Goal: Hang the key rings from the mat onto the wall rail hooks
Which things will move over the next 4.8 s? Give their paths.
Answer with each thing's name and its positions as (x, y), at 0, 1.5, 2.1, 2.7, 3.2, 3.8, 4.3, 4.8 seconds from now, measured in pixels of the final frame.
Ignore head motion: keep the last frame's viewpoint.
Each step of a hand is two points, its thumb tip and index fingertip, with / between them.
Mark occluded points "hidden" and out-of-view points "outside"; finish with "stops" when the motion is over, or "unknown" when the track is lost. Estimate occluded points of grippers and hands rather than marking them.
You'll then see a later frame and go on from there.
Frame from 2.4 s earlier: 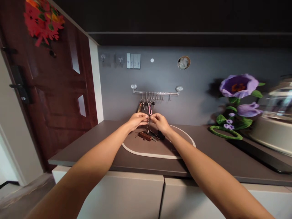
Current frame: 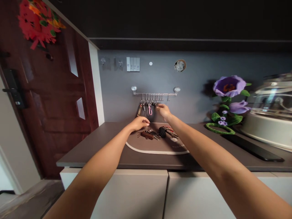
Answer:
black key with brown leather fob: (147, 135) (147, 135) (148, 133) (149, 130) (151, 129) (152, 128) (157, 125) (160, 113)
left hand: (149, 125)/(150, 124) (146, 127)/(149, 125) (146, 122)/(147, 119) (146, 116)/(146, 113) (150, 116)/(149, 112) (151, 117)/(150, 113) (151, 118)/(151, 116) (151, 123)/(152, 123)
right hand: (156, 108)/(157, 105) (155, 124)/(153, 121) (155, 123)/(152, 121) (154, 121)/(152, 119) (153, 117)/(151, 117) (153, 117)/(153, 117) (158, 110)/(159, 113) (161, 100)/(162, 104)

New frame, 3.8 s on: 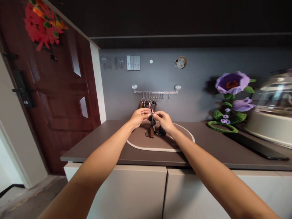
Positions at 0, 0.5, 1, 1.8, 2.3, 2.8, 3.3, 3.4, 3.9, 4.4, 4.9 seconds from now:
black key with brown leather fob: (152, 126) (156, 122) (160, 111) (159, 109) (159, 109) stops
black key with small rectangular tag: (147, 134) (147, 134) (147, 134) (147, 134) (147, 134) (147, 134) (147, 134) (147, 134) (150, 133) (150, 130) (149, 126)
left hand: (151, 114)/(150, 110) (151, 116)/(151, 114) (151, 121)/(153, 121) (151, 122)/(152, 125) (150, 122)/(151, 124) (150, 124)/(152, 125) (149, 128)/(154, 125) (150, 128)/(154, 125) (150, 128)/(151, 128) (150, 123)/(149, 123) (149, 116)/(149, 117)
right hand: (153, 114)/(153, 115) (158, 108)/(159, 111) (161, 98)/(162, 102) (160, 97)/(161, 99) unknown

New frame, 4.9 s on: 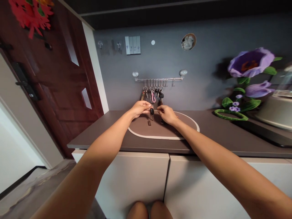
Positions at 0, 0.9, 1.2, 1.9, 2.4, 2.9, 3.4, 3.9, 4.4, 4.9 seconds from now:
black key with small rectangular tag: (151, 114) (153, 115) (154, 113) (161, 100) (162, 94) (162, 94) (165, 96) (167, 95) stops
left hand: (152, 105)/(151, 106) (155, 104)/(154, 105) (156, 104)/(156, 104) (157, 109)/(157, 109) (157, 112)/(157, 113) (157, 113)/(157, 114) (157, 113)/(157, 114) (157, 117)/(156, 115) (164, 114)/(163, 113) (168, 125)/(170, 117)
right hand: (159, 111)/(156, 109) (156, 107)/(154, 107) (157, 106)/(156, 107) (166, 90)/(165, 92) (167, 86)/(167, 85) (167, 87)/(167, 87) (167, 90)/(166, 90) (169, 96)/(168, 94) (175, 108)/(173, 106) (177, 115)/(173, 113)

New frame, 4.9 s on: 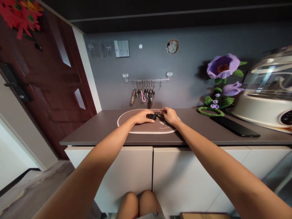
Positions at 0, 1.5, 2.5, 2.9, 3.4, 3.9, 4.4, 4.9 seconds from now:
key bunch with black and green car fob: (153, 116) (150, 109) (151, 109) (156, 108) (158, 103) (158, 94) stops
left hand: (154, 121)/(156, 115) (141, 101)/(148, 104) (142, 100)/(148, 102) (148, 104)/(151, 106) (151, 110)/(152, 112) (146, 107)/(148, 110) stops
right hand: (163, 112)/(160, 111) (158, 110)/(155, 109) (159, 105)/(159, 107) (163, 100)/(163, 102) (163, 93)/(163, 96) (161, 83)/(161, 87) (159, 84)/(158, 86) (158, 86)/(158, 89)

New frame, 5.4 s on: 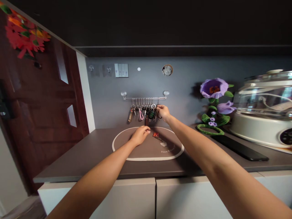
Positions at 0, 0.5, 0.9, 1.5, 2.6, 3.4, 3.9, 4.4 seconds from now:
key ring with red tag: (156, 135) (156, 135) (156, 135) (158, 135) (153, 133) (157, 129) (161, 110) (160, 106)
left hand: (149, 131)/(151, 131) (154, 136)/(159, 136) (156, 138)/(158, 138) (154, 136)/(153, 138) (152, 128)/(152, 129) (150, 129)/(151, 130) (150, 132)/(151, 135) (151, 133)/(152, 135)

